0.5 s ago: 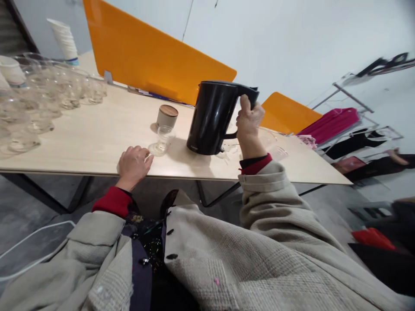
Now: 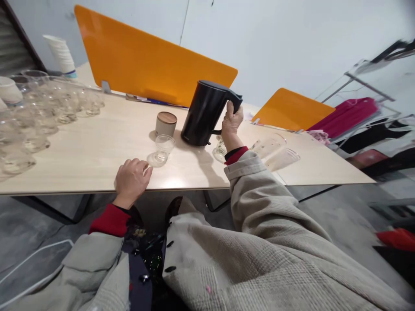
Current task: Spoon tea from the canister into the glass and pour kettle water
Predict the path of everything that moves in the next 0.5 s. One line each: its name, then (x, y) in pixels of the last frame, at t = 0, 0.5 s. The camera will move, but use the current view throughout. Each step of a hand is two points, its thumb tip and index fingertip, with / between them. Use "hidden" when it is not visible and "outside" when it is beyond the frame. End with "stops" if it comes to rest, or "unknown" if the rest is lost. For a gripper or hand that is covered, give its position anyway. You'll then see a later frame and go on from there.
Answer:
right hand: (229, 94)/(226, 103) (223, 108)/(223, 107)

